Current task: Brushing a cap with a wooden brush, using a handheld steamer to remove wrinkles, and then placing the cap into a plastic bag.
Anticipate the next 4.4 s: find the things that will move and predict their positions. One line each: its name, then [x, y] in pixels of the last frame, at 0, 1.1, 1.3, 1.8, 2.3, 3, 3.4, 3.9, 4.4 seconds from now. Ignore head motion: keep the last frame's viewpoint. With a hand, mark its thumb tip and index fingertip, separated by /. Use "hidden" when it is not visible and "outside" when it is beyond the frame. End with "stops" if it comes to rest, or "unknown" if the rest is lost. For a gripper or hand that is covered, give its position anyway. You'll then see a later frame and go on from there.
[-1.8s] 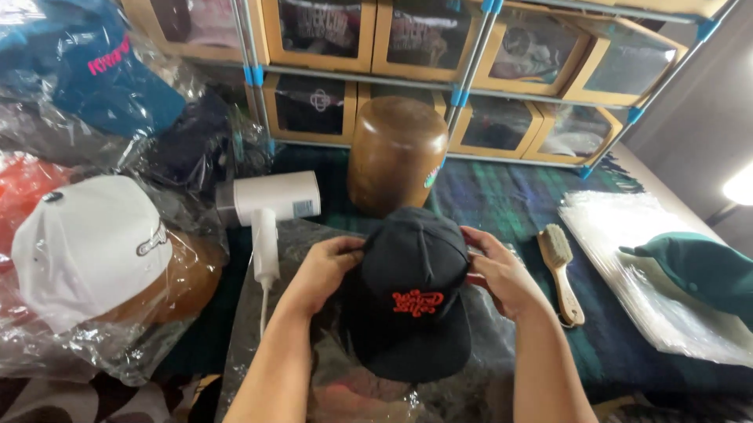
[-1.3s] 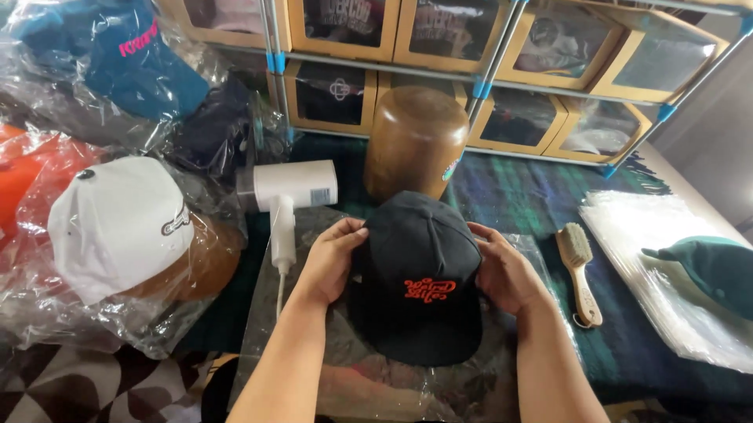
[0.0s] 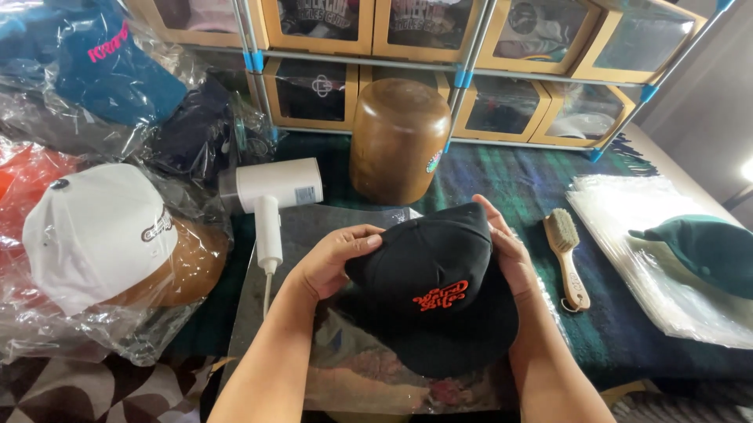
black cap with red embroidery: [433, 287] [425, 278] [425, 278] [447, 279] [651, 266] [678, 314] [652, 298] [558, 312] [535, 316]
clear plastic bag: [359, 341] [359, 341] [359, 341] [359, 341] [392, 297] [415, 264] [412, 283] [405, 302] [404, 293]
left hand: [379, 242]/[388, 235] [410, 308]/[378, 276] [429, 344]/[400, 303] [424, 334]/[393, 297] [422, 313]/[427, 298] [501, 283]/[513, 298] [501, 273]/[511, 282] [513, 281]/[523, 285] [479, 277]/[502, 266]
right hand: [489, 230]/[481, 199] [462, 209]/[470, 196] [427, 200]/[426, 190] [452, 256]/[424, 261] [704, 247]/[696, 233] [724, 294]/[713, 280] [691, 264]/[681, 250] [563, 286]/[561, 277] [555, 290]/[545, 285]

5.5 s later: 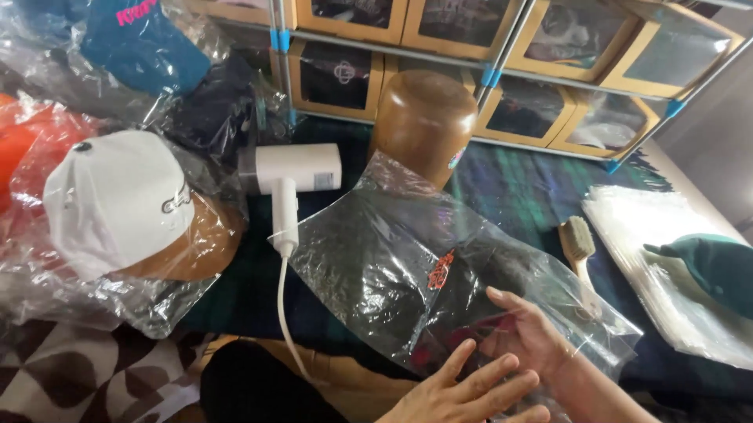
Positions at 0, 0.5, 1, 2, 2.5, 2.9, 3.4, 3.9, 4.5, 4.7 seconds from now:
black cap with red embroidery: [461, 294] [403, 285] [378, 277] [386, 293] [386, 293] [386, 293] [404, 289] hidden hidden hidden
clear plastic bag: [441, 288] [449, 292] [435, 282] [438, 281] [447, 307] [454, 313] [497, 289] [502, 301] [519, 282] [515, 286]
right hand: [485, 291]/[469, 321] [434, 262]/[410, 273] [410, 253]/[380, 262] [464, 255]/[445, 264] unknown

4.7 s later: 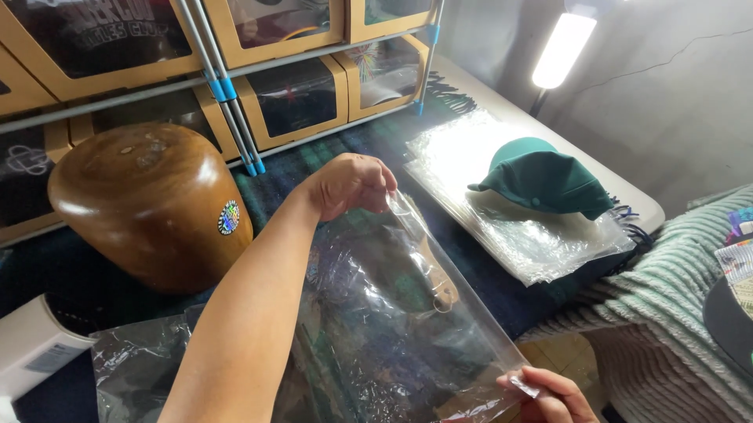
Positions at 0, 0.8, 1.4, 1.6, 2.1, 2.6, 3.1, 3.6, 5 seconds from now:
black cap with red embroidery: hidden hidden hidden [264, 387] [311, 324] [226, 333] [226, 384] [251, 378] [247, 365]
clear plastic bag: [359, 335] [349, 333] [341, 328] [332, 259] [290, 195] [234, 180] [193, 240] [181, 299] [257, 392]
left hand: [384, 182]/[395, 188] [409, 204]/[410, 183] [363, 170]/[355, 158] [240, 50]/[230, 30] unknown
right hand: [540, 392]/[522, 374] [399, 220]/[405, 228] [517, 332]/[503, 328] [536, 170]/[524, 165] outside outside [339, 246]/[338, 232] [356, 322]/[329, 273] [344, 253]/[338, 243]

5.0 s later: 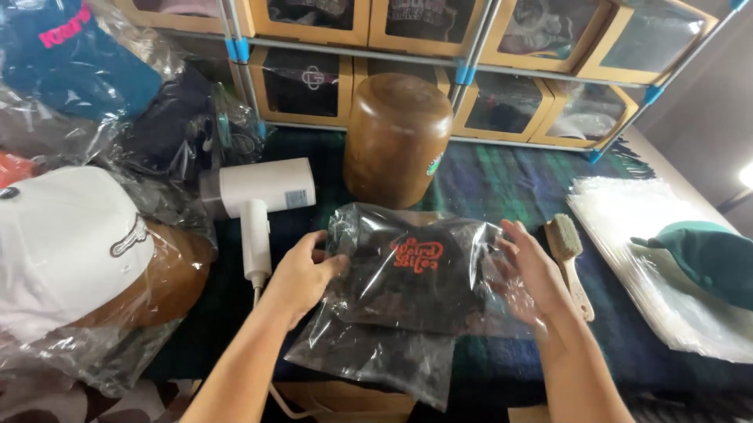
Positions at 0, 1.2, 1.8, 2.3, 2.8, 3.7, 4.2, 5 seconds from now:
black cap with red embroidery: [409, 270] [413, 276] [398, 272] [428, 275] [417, 269] [424, 296] [428, 303] [416, 293]
clear plastic bag: [406, 294] [412, 290] [398, 282] [427, 285] [417, 278] [424, 301] [429, 303] [411, 302]
left hand: [349, 257]/[328, 233] [361, 364]/[330, 308] [343, 348]/[358, 321] [350, 344]/[360, 316] [340, 303]/[353, 294] [482, 207]/[508, 235] [478, 209]/[487, 226] [327, 315]/[313, 295]
right hand: [517, 227]/[504, 223] [512, 303]/[518, 279] [489, 271]/[486, 258] [524, 300]/[527, 278] [511, 303]/[505, 315] [508, 317]/[503, 303] [521, 323]/[525, 310] [342, 206]/[333, 194]

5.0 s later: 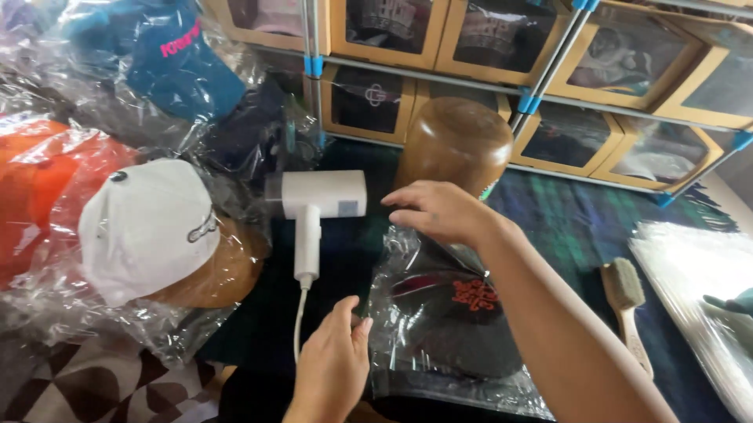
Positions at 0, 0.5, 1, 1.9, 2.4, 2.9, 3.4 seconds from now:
black cap with red embroidery: [459, 315] [445, 302] [460, 307] [469, 311] [417, 281] [226, 44] [197, 45]
clear plastic bag: [453, 323] [442, 309] [463, 313] [470, 318] [415, 281] [218, 50] [190, 50]
left hand: [369, 322]/[357, 300] [365, 344]/[372, 334] [378, 312]/[371, 282] [434, 260]/[389, 251] [379, 255]/[354, 255] [201, 46]/[156, 52] [158, 52]/outside
right hand: [397, 218]/[388, 205] [391, 221]/[383, 216] [485, 190]/[483, 185] [517, 282]/[532, 267] [473, 282]/[463, 247] [298, 10]/outside [251, 11]/[253, 7]

